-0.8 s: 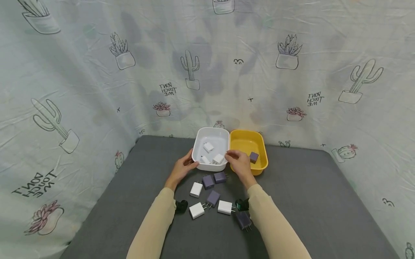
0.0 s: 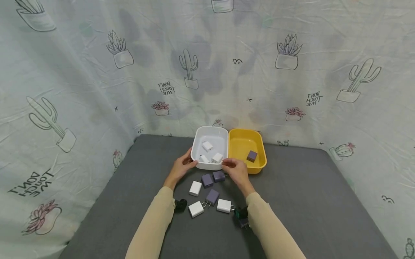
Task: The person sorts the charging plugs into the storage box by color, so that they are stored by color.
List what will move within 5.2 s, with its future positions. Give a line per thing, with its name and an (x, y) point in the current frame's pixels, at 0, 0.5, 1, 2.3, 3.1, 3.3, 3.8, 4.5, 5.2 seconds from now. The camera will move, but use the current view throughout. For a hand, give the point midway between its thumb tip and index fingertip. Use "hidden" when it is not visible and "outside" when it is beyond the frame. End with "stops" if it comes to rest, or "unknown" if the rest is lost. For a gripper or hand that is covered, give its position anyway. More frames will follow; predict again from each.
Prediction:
purple charging plug: (219, 176) (219, 176) (219, 175) (219, 173) (224, 165) (228, 161) (240, 155) (238, 158) (238, 158)
right hand: (220, 164) (219, 170) (219, 174) (219, 173) (225, 164) (230, 161) (243, 155) (250, 153) (244, 154)

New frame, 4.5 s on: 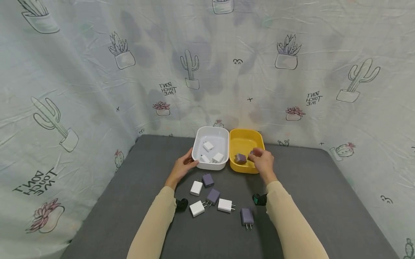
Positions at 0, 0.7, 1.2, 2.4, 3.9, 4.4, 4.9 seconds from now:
right hand: (250, 152) (244, 154) (239, 156) (223, 165) (207, 179) (207, 180) (210, 178)

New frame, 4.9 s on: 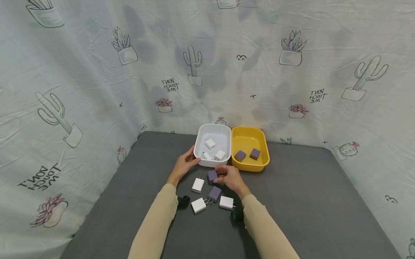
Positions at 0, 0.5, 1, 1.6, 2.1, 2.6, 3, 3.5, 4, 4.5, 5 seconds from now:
purple charging plug: (212, 176) (213, 171) (216, 164) (233, 157) (244, 155) (250, 152) (246, 161) stops
right hand: (212, 176) (212, 171) (216, 164) (233, 157) (245, 154) (251, 152) (253, 149) (248, 151) (240, 152) (237, 156) (230, 162)

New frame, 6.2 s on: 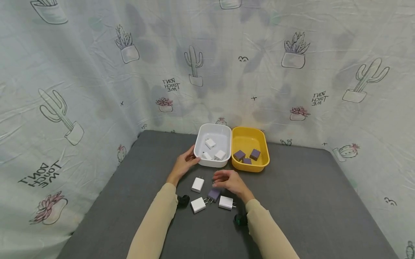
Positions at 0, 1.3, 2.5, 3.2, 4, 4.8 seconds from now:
purple charging plug: (214, 194) (215, 187) (232, 162) (249, 156) (259, 150) (257, 161)
right hand: (211, 181) (210, 186) (230, 161) (248, 154) (261, 149) (260, 146)

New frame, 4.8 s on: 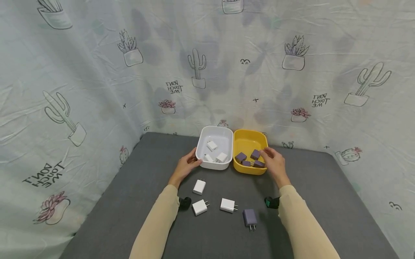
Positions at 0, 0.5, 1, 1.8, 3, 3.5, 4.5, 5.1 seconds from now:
white charging plug: (228, 205) (228, 205) (228, 205) (228, 205) (227, 205) (227, 205) (225, 198) (226, 174)
right hand: (262, 149) (262, 150) (254, 154) (237, 174) (226, 202) (226, 204) (225, 198) (227, 175)

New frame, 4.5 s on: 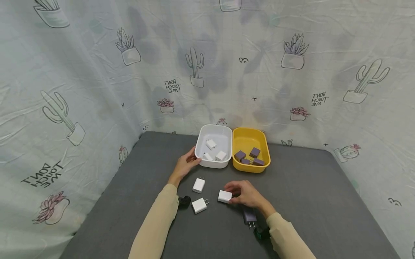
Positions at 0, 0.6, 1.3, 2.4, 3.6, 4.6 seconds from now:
white charging plug: (224, 196) (226, 173) (227, 160) (226, 150) (220, 154) (220, 154)
right hand: (224, 197) (226, 174) (228, 161) (225, 150) (224, 149) (201, 169)

